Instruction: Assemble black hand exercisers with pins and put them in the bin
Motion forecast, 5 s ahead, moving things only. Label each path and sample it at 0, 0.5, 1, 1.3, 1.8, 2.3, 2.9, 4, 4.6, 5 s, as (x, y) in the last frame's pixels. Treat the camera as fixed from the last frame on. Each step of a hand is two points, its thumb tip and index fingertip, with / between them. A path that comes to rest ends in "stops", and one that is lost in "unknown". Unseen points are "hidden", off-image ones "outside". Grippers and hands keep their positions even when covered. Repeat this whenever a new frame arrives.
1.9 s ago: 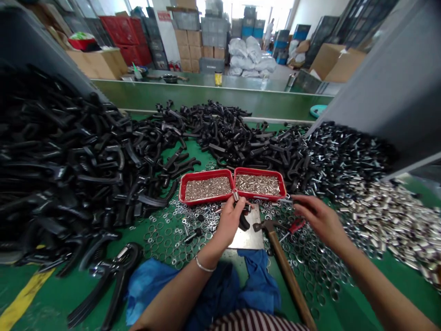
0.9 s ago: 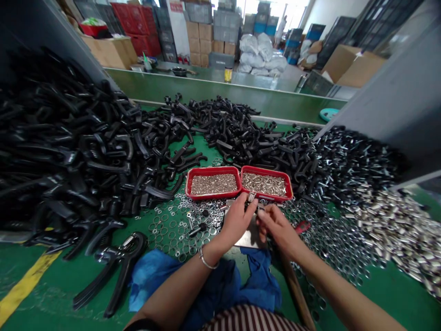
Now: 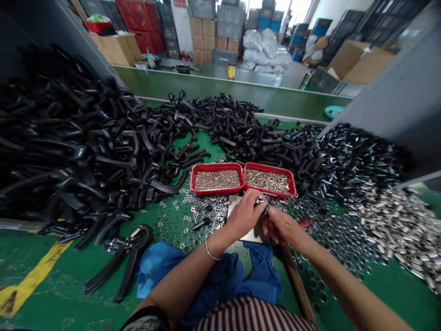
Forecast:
black exerciser handle with metal adjuster: (263, 210) (262, 218) (257, 227) (259, 226) (249, 218) (249, 218) (252, 218) (256, 223) (271, 235) (268, 232)
black hooked exerciser handle: hidden hidden hidden hidden hidden hidden hidden hidden (199, 155) (195, 139)
wooden-handled claw hammer: (292, 270) (292, 270) (292, 270) (292, 270) (294, 261) (306, 261) (304, 257) (296, 241) (282, 210) (282, 210)
left hand: (265, 201)/(265, 201) (264, 208)/(264, 209) (259, 212)/(259, 214) (266, 220)/(260, 218) (255, 176)/(255, 179) (261, 176)/(263, 177) (252, 204)/(246, 208) (270, 240)/(257, 205) (198, 161)/(199, 161) (205, 148)/(206, 140)
right hand: (266, 213)/(262, 225) (268, 219)/(263, 231) (264, 231)/(262, 241) (268, 242)/(266, 245) (290, 263)/(287, 247) (288, 234)/(280, 234) (289, 237)/(289, 245) (284, 229)/(279, 221) (288, 219)/(276, 221) (277, 213)/(271, 217)

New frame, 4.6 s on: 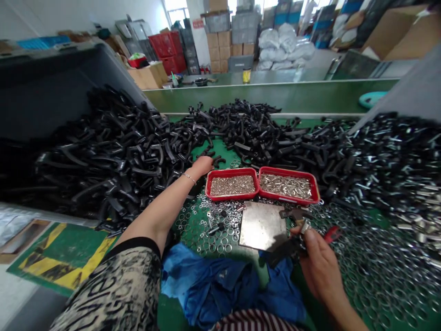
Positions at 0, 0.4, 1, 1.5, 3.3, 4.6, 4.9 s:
black exerciser handle with metal adjuster: (288, 246) (286, 243) (283, 246) (281, 250) (265, 237) (274, 236) (274, 237)
black hooked exerciser handle: (214, 161) (209, 147) (263, 235) (260, 237) (256, 223) (268, 215) (268, 215)
left hand: (213, 167)/(214, 167) (217, 155)/(218, 148) (274, 214)/(275, 232) (272, 221)/(276, 227) (274, 182)/(272, 184) (276, 241)/(271, 229) (273, 240)/(272, 227)
right hand: (307, 231)/(293, 231) (294, 223)/(288, 226) (287, 222)/(288, 228) (283, 226)/(286, 229) (282, 184)/(282, 185) (284, 215)/(283, 216) (280, 214)/(281, 218)

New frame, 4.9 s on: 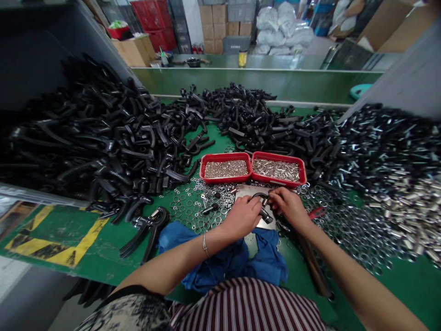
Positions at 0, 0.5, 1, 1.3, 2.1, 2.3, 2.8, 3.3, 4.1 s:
black exerciser handle with metal adjuster: (264, 215) (265, 220) (264, 220) (265, 222) (264, 217) (250, 215) (252, 220) (249, 214) (251, 213)
black hooked exerciser handle: (259, 197) (266, 200) (265, 201) (266, 204) (269, 211) (256, 204) (265, 215) stops
wooden-handled claw hammer: (305, 246) (305, 246) (316, 226) (309, 230) (305, 243) (302, 246) (289, 243) stops
red-handled screwdriver: (316, 214) (316, 214) (316, 214) (316, 214) (316, 214) (316, 214) (321, 199) (278, 193) (275, 191)
left hand: (263, 217)/(263, 206) (268, 208)/(262, 196) (268, 207)/(264, 197) (269, 210)/(262, 193) (259, 216)/(253, 192) (259, 206)/(253, 187) (257, 209)/(254, 199) (256, 212)/(253, 200) (256, 213)/(252, 201)
right hand: (271, 194)/(271, 198) (270, 202)/(270, 201) (293, 207)/(294, 203) (286, 212)/(284, 213) (279, 213)/(278, 222) (291, 204)/(286, 214) (316, 199)/(326, 204) (271, 191)/(273, 192) (268, 192)/(267, 194)

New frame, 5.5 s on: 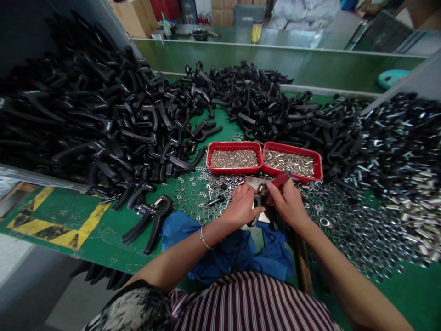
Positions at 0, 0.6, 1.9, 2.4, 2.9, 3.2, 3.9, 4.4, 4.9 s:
red-handled screwdriver: (277, 182) (315, 199) stops
left hand: (264, 208)/(259, 195) (260, 186)/(260, 179) (266, 196)/(260, 196) (262, 200)/(265, 197) (239, 152)/(242, 153) (236, 154)/(240, 155) (235, 154)/(239, 155) (235, 154)/(239, 155) (233, 157)/(234, 160)
right hand: (269, 185)/(272, 186) (329, 194)/(334, 203) (243, 150)/(242, 148) (281, 190)/(279, 187) (268, 199)/(266, 200) (266, 199)/(265, 200) (267, 200)/(264, 200) (266, 200)/(264, 205) (286, 195)/(289, 197)

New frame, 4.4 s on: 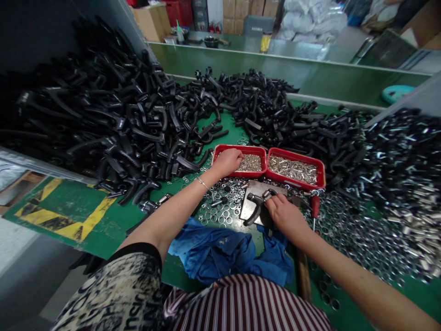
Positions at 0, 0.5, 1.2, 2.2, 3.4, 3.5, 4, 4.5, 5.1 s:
black exerciser handle with metal adjuster: (256, 207) (256, 205) (255, 209) (259, 215) (259, 215) (260, 214) (262, 211) (262, 211) (261, 215)
left hand: (240, 158)/(243, 160) (238, 161)/(238, 164) (263, 201)/(259, 198) (263, 201)/(259, 201) (278, 197)/(271, 196) (278, 197)/(271, 196) (273, 191)/(273, 192) (275, 191)/(275, 194) (279, 201)/(282, 193)
right hand: (268, 205)/(266, 210) (288, 201)/(292, 203) (278, 204)/(280, 207) (277, 204)/(276, 204) (280, 220)/(278, 222) (280, 219)/(278, 222) (279, 220)/(278, 223) (279, 220)/(278, 222) (293, 219)/(291, 220)

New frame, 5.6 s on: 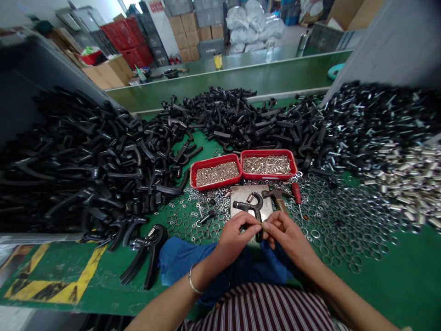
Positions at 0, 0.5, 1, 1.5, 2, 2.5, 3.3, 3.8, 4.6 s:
black exerciser handle with metal adjuster: (244, 208) (245, 211) (242, 214) (238, 217) (244, 209) (246, 205) stops
black hooked exerciser handle: (258, 213) (256, 214) (255, 216) (254, 223) (256, 219) (258, 212) (255, 216) stops
wooden-handled claw hammer: (283, 211) (302, 226) (295, 217) (280, 232) (276, 246) stops
red-handled screwdriver: (297, 196) (297, 196) (297, 196) (297, 196) (296, 193) (303, 184) (272, 194) (271, 200) (277, 183)
left hand: (259, 223)/(259, 225) (250, 216)/(252, 213) (249, 213)/(251, 213) (229, 201)/(231, 202) (246, 216)/(248, 215) (245, 214)/(249, 215) (248, 214)/(249, 214) stops
right hand: (266, 223)/(270, 226) (288, 215)/(295, 214) (286, 211)/(278, 195) (285, 235)/(273, 219) (299, 198)/(305, 196) (302, 187)/(303, 189) (263, 195)/(265, 194) (259, 202)/(260, 202) (265, 186)/(262, 187)

